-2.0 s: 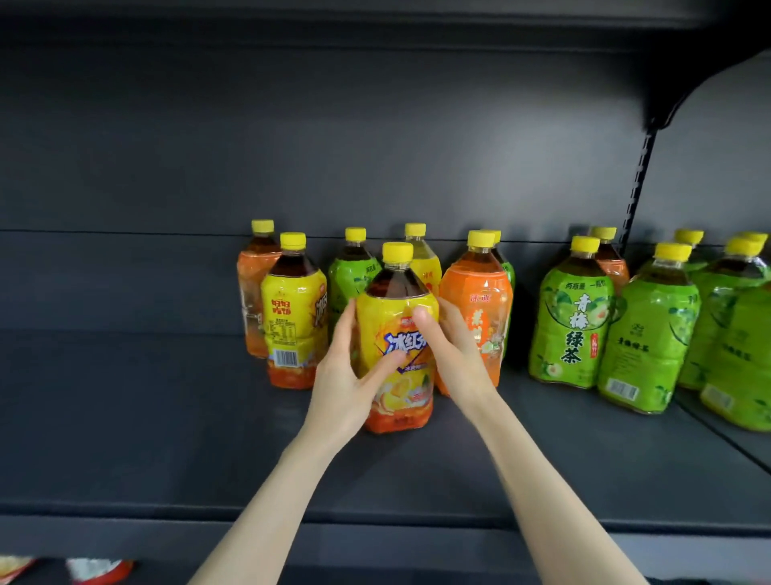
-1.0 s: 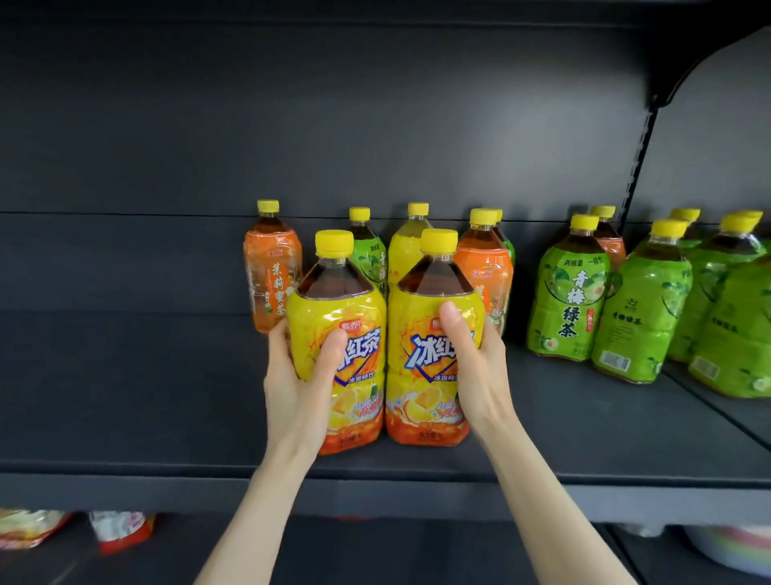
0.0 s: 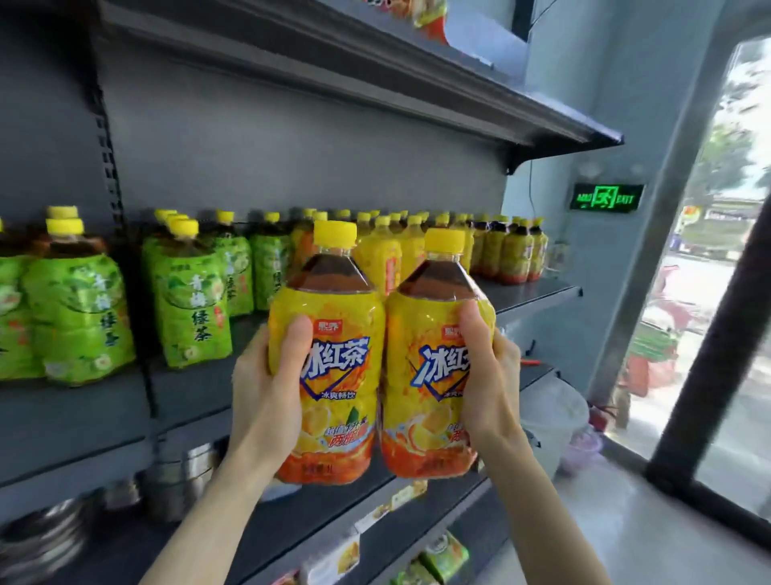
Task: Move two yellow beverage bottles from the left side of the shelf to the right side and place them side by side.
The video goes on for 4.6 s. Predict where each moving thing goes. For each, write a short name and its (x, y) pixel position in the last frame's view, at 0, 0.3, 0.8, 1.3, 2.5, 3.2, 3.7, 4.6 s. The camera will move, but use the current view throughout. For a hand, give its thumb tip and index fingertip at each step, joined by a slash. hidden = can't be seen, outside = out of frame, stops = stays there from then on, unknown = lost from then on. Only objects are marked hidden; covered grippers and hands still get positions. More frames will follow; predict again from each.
yellow-label iced tea bottle: (436, 368) (518, 325) (584, 287) (581, 265) (545, 259) (542, 257) (539, 259) (532, 258)
yellow-label iced tea bottle: (328, 365) (468, 308) (543, 271) (568, 256) (531, 256) (495, 251) (489, 250) (484, 241)
left hand: (300, 326)/(319, 312) (457, 282)/(441, 273) (534, 246)/(527, 249) (563, 242)/(546, 242) (529, 248)/(514, 246) (496, 242)/(478, 243) (490, 241)/(473, 242) (541, 242)/(519, 236)
right hand: (456, 310)/(428, 328) (549, 280)/(514, 299) (607, 252)/(583, 272) (602, 239)/(580, 255) (564, 239)/(542, 247) (558, 239)/(544, 241) (556, 240)/(539, 242) (549, 243)/(536, 249)

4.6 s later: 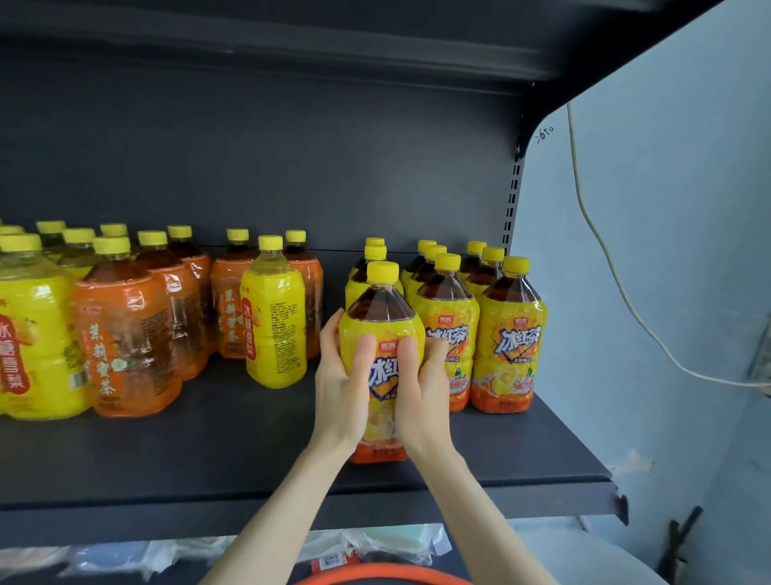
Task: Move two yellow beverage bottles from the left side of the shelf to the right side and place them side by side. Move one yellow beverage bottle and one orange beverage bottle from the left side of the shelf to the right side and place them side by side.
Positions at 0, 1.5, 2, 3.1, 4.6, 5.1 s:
yellow-label iced tea bottle: (381, 368) (374, 339) stops
yellow pear drink bottle: (273, 317) (273, 317) (273, 317) (274, 317) outside outside
left hand: (370, 330)/(348, 302) (372, 310)/(354, 297) (343, 327)/(337, 327) (156, 312)/(126, 266) outside outside
right hand: (403, 337)/(402, 346) (428, 323)/(450, 282) (425, 325)/(432, 308) (238, 304)/(298, 266) outside outside

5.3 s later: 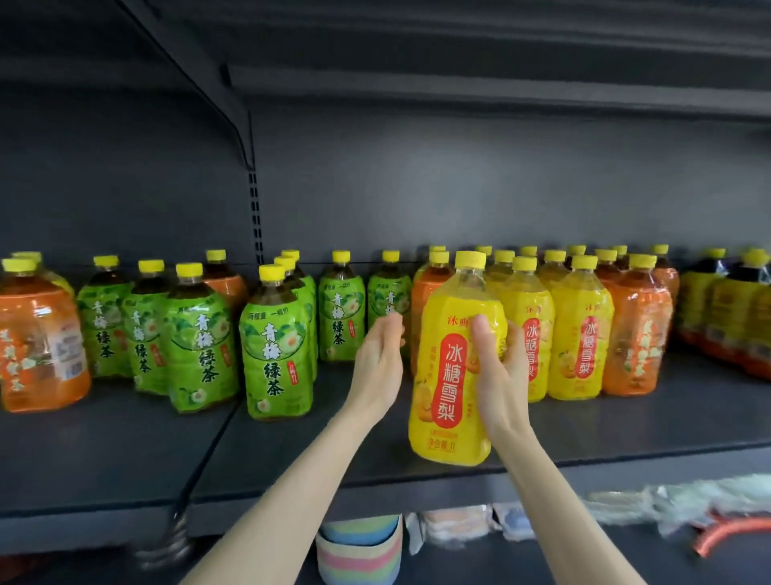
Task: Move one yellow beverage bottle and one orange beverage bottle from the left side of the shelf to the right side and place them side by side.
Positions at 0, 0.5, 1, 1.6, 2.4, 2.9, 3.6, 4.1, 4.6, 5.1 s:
yellow pear drink bottle: (458, 368) (482, 360) (481, 359) (487, 359) (448, 324) (447, 319) stops
orange jasmine tea bottle: (426, 302) (434, 320) (415, 338) (399, 362) (392, 355) (394, 354) (547, 369) outside (696, 330) (653, 315)
left hand: (394, 312)/(413, 320) (448, 305)/(411, 290) (428, 322)/(391, 300) (410, 346)/(372, 327) (399, 340)/(365, 323) (403, 342)/(366, 321) (541, 350)/(521, 323) (724, 333)/(677, 308) (677, 315)/(655, 282) (672, 312)/(656, 280)
right hand: (478, 320)/(485, 307) (494, 315)/(520, 311) (493, 319)/(511, 308) (475, 353)/(512, 318) (444, 319)/(476, 303) (442, 317)/(475, 302) (565, 345)/(558, 318) outside (709, 318)/(708, 307) (666, 302)/(656, 297)

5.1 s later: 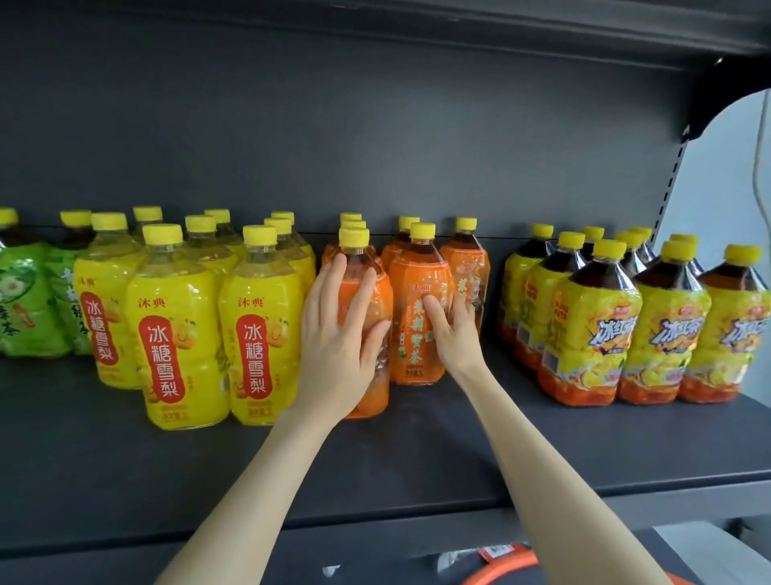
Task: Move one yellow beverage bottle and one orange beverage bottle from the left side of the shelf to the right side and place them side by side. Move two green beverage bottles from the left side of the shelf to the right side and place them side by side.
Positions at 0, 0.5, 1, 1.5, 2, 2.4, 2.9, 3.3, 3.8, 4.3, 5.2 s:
left hand: (384, 312)/(368, 265) (388, 312)/(369, 267) (336, 334)/(334, 313) (180, 368)/(114, 316) (182, 365)/(120, 313) outside outside outside outside outside outside
right hand: (425, 294)/(435, 286) (421, 292)/(438, 283) (415, 328)/(414, 317) (243, 363)/(289, 305) (245, 368)/(290, 296) (102, 342)/(134, 317) outside outside outside outside outside

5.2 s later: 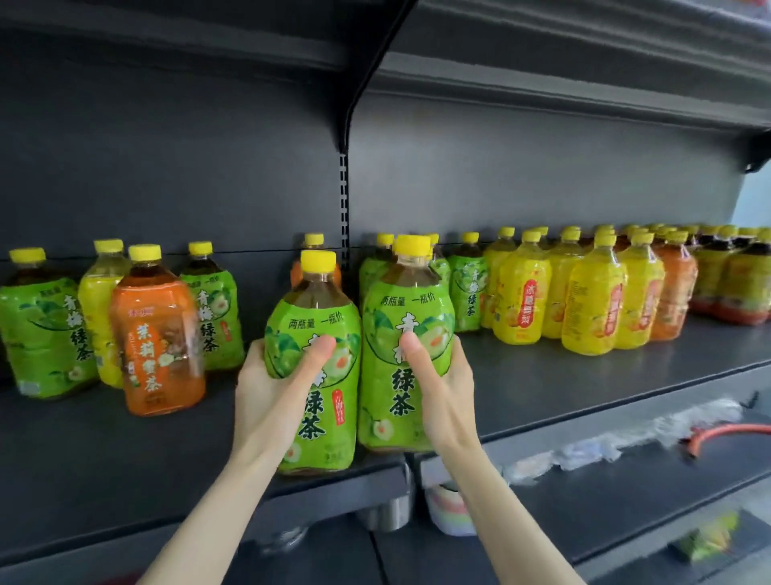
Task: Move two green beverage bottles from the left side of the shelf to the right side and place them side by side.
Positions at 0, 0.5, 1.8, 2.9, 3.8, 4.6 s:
green plum tea bottle: (313, 372) (572, 378) (498, 304) (492, 295) (481, 279) (481, 279)
green plum tea bottle: (406, 353) (653, 368) (564, 316) (561, 314) (526, 317) (515, 311)
left hand: (333, 338)/(310, 333) (613, 345)/(556, 334) (509, 287)/(469, 286) (501, 282)/(461, 284) (546, 289)/(504, 281) (538, 286)/(495, 284)
right hand: (403, 340)/(437, 315) (732, 348)/(658, 321) (577, 302)/(569, 298) (575, 305)/(567, 297) (566, 284)/(546, 279) (537, 283)/(536, 250)

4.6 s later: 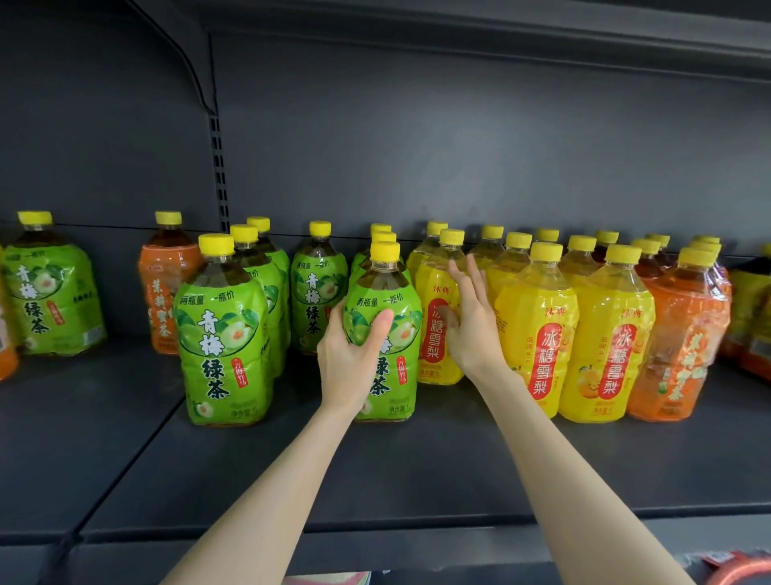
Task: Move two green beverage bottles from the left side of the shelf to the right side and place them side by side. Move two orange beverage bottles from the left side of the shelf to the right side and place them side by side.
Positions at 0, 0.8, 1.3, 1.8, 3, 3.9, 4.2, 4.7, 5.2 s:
orange jasmine tea bottle: outside outside outside outside outside outside (211, 564) (583, 419) outside
orange jasmine tea bottle: (167, 287) (167, 287) (167, 287) (167, 287) (60, 317) (8, 464) outside (764, 492) outside
left hand: (389, 311)/(366, 298) (355, 325)/(338, 313) outside outside outside outside outside/(152, 480) (625, 387)/(599, 347) outside
right hand: (447, 304)/(450, 258) (439, 307)/(436, 297) (119, 317)/(131, 311) (26, 294)/(41, 290) outside/(78, 242) outside/(44, 323) outside/(473, 527) outside outside

